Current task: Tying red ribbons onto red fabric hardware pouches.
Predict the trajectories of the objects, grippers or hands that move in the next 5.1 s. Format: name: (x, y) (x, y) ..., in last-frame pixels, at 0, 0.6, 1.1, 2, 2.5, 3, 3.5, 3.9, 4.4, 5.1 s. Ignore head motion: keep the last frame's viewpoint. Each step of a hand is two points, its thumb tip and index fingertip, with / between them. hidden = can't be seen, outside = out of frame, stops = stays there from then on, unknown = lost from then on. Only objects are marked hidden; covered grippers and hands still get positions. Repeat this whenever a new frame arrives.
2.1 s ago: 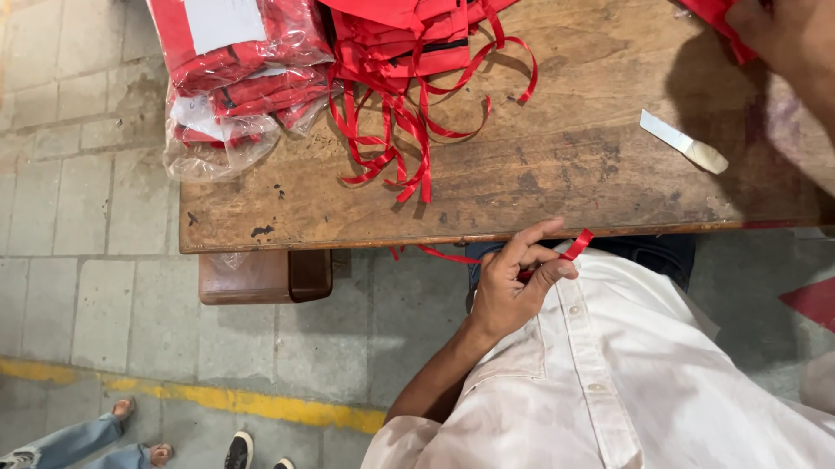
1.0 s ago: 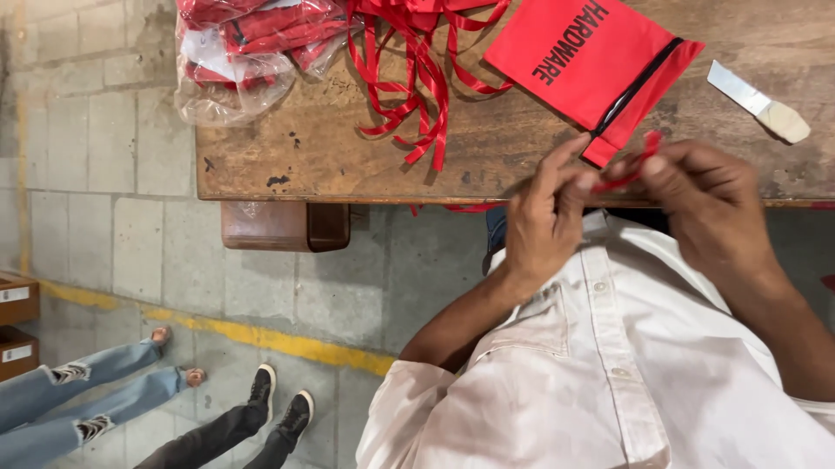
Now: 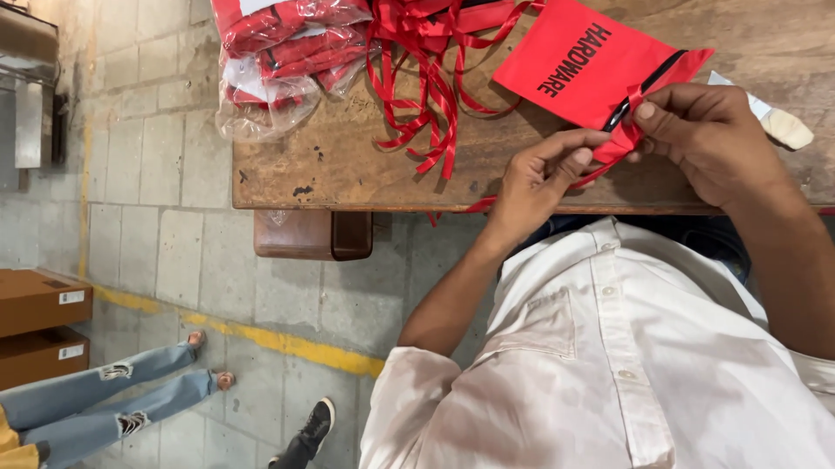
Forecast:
long red satin ribbon: (613, 156) (615, 164) (620, 163) (639, 198) (633, 195) (634, 194) (625, 192) (614, 195) (626, 199) (617, 199)
left hand: (579, 150)/(596, 132) (597, 152)/(611, 141) (598, 161)/(612, 139) (600, 153)/(609, 135) (598, 154)/(609, 133) (598, 161)/(610, 136) (599, 168)/(612, 149) (596, 155)/(603, 139) (586, 160)/(597, 138) (571, 161)/(572, 139)
right hand: (647, 106)/(629, 111) (644, 109)/(629, 120) (647, 108)/(629, 117) (652, 165)/(631, 189) (639, 165)/(626, 187) (628, 164)/(621, 181) (624, 164)/(630, 185) (632, 166)/(627, 156) (634, 158)/(623, 173) (611, 159)/(612, 168)

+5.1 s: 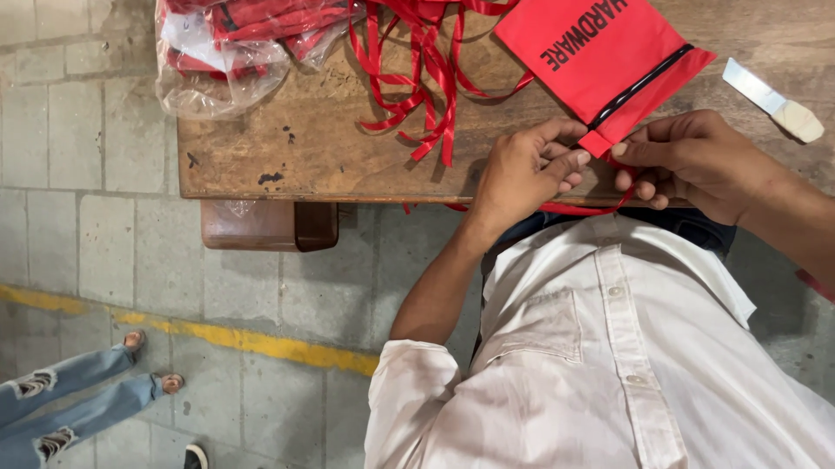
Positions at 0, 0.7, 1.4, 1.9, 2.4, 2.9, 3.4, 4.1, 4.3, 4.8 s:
red HARDWARE fabric pouch: (604, 52) (604, 53) (603, 49) (603, 51) (606, 52) (606, 47) (608, 43) (579, 35) (577, 35) (565, 30)
long red satin ribbon: (626, 195) (629, 197) (619, 197) (610, 198) (605, 198) (597, 190) (600, 189) (562, 174) (561, 173) (551, 135)
left hand: (584, 155)/(584, 130) (585, 149)/(586, 133) (575, 141)/(581, 122) (574, 138)/(580, 121) (574, 140)/(586, 122) (572, 148)/(581, 118) (571, 126)/(574, 115) (543, 125)/(544, 107) (543, 123)/(546, 105) (556, 155)/(539, 124)
right hand: (623, 153)/(622, 162) (619, 151)/(622, 166) (614, 147)/(641, 129) (617, 157)/(634, 135) (614, 149)/(626, 126) (604, 141)/(611, 123) (600, 145)/(598, 112) (564, 132)/(554, 121) (564, 130)/(557, 127) (566, 95)/(559, 96)

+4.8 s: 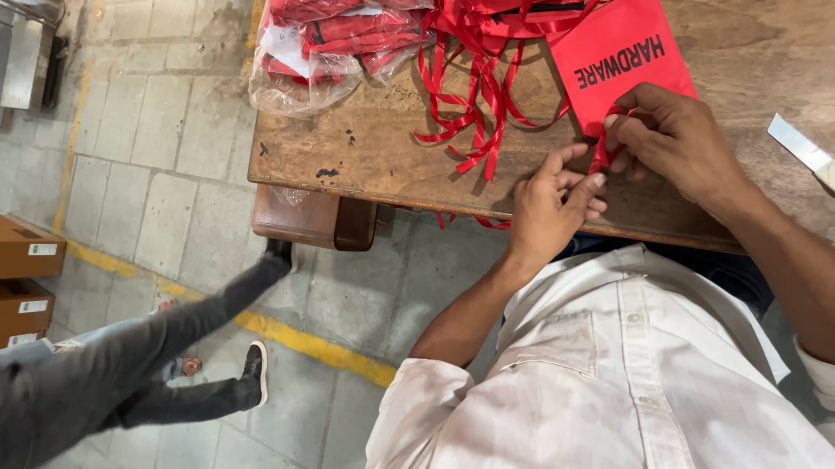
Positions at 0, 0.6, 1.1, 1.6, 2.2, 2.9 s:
red HARDWARE fabric pouch: (622, 68) (611, 86) (604, 209) (590, 241) (574, 241) (592, 196)
long red satin ribbon: (598, 159) (575, 157) (598, 118) (587, 129) (590, 134) (611, 136)
left hand: (601, 177)/(587, 149) (558, 162)/(576, 165) (572, 144)/(580, 121) (587, 166)/(578, 134) (580, 153)/(574, 126) (592, 163)/(601, 127)
right hand: (617, 123)/(610, 125) (613, 146)/(618, 130) (607, 162)/(595, 141) (604, 121)/(595, 104) (608, 137)/(607, 118) (630, 119)/(607, 119)

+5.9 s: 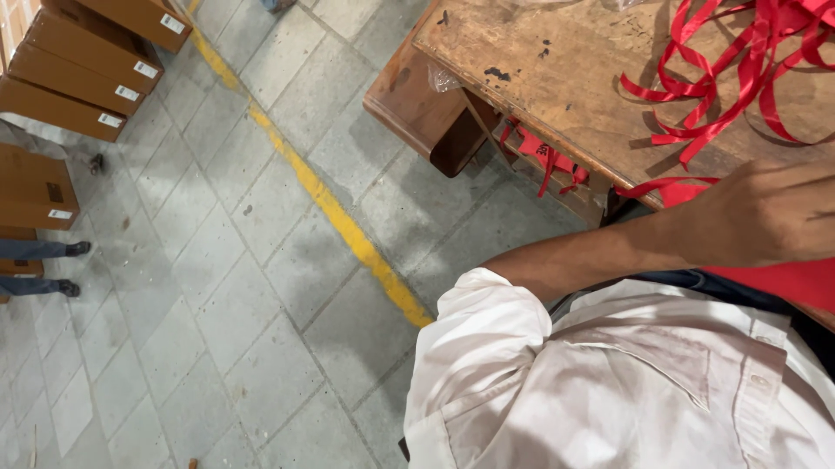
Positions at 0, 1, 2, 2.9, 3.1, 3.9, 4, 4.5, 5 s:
red HARDWARE fabric pouch: (783, 284) outside outside hidden hidden hidden hidden hidden outside
long red satin ribbon: (665, 186) outside outside outside outside outside outside (805, 261) (713, 205)
left hand: (834, 232)/(813, 231) outside outside (752, 245)/(756, 242) (772, 265)/(780, 270) outside outside (809, 272)/outside (702, 220)/(683, 151)
right hand: (797, 193)/(807, 194) outside outside outside outside outside outside outside outside

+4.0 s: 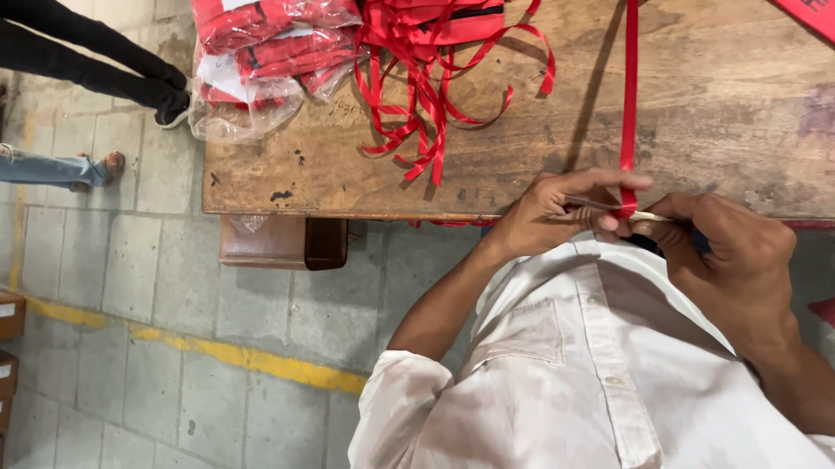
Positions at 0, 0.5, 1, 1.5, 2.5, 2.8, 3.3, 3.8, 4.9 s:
red HARDWARE fabric pouch: (809, 16) (809, 16) (809, 16) (809, 16) (607, 37) (596, 40) (619, 38) (633, 42) (636, 46)
long red satin ribbon: (628, 169) (570, 189) (486, 191) (516, 192) (568, 195) (602, 157) (596, 164) (613, 152) (622, 165)
short red satin ribbon: hidden (554, 82) (562, 92) (487, 117) (476, 118) stops
blade knife with taped handle: (626, 212) (831, 94) (744, 102) stops
left hand: (616, 229)/(635, 171) (577, 195)/(571, 152) (485, 208)/(442, 165) (520, 212)/(487, 169) (565, 215)/(552, 177) (591, 180)/(565, 131) (572, 118)/(559, 91) (599, 121)/(592, 100) (618, 129)/(608, 103)
right hand: (649, 222)/(659, 207) (820, 144)/(809, 149) outside (532, 9)/outside (694, 63)/(666, 38) (611, 176)/(592, 173) (629, 134)/(616, 134) (641, 124)/(625, 128) (663, 100)/(650, 103)

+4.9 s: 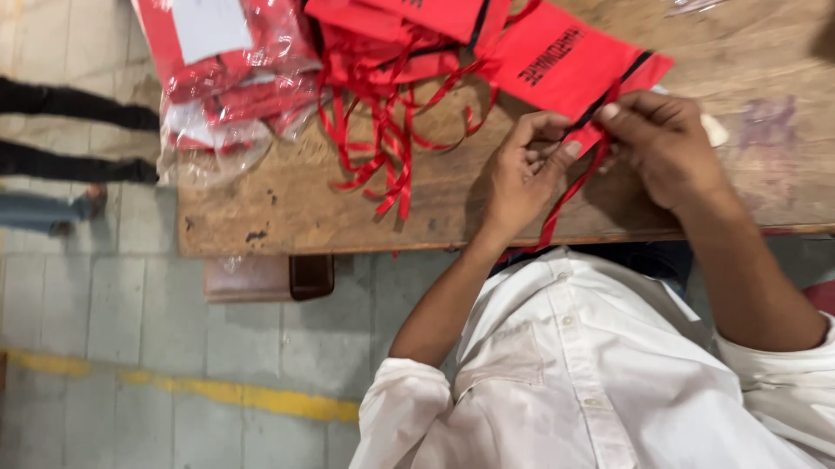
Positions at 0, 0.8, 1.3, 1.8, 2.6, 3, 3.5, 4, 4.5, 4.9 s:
red HARDWARE fabric pouch: (577, 68) (589, 143) (596, 140) (574, 93) (560, 74) (559, 74) (557, 70) stops
long red satin ribbon: (581, 180) (578, 186) (577, 190) (577, 203) (578, 214) (583, 214) (590, 218) (585, 211) stops
left hand: (572, 147)/(559, 122) (571, 156)/(583, 139) (575, 160)/(590, 133) (573, 147)/(584, 125) (568, 148)/(581, 123) (575, 146)/(581, 128) (574, 151)/(581, 126) (573, 151)/(579, 124) (572, 152)/(579, 121) (571, 151)/(574, 119)

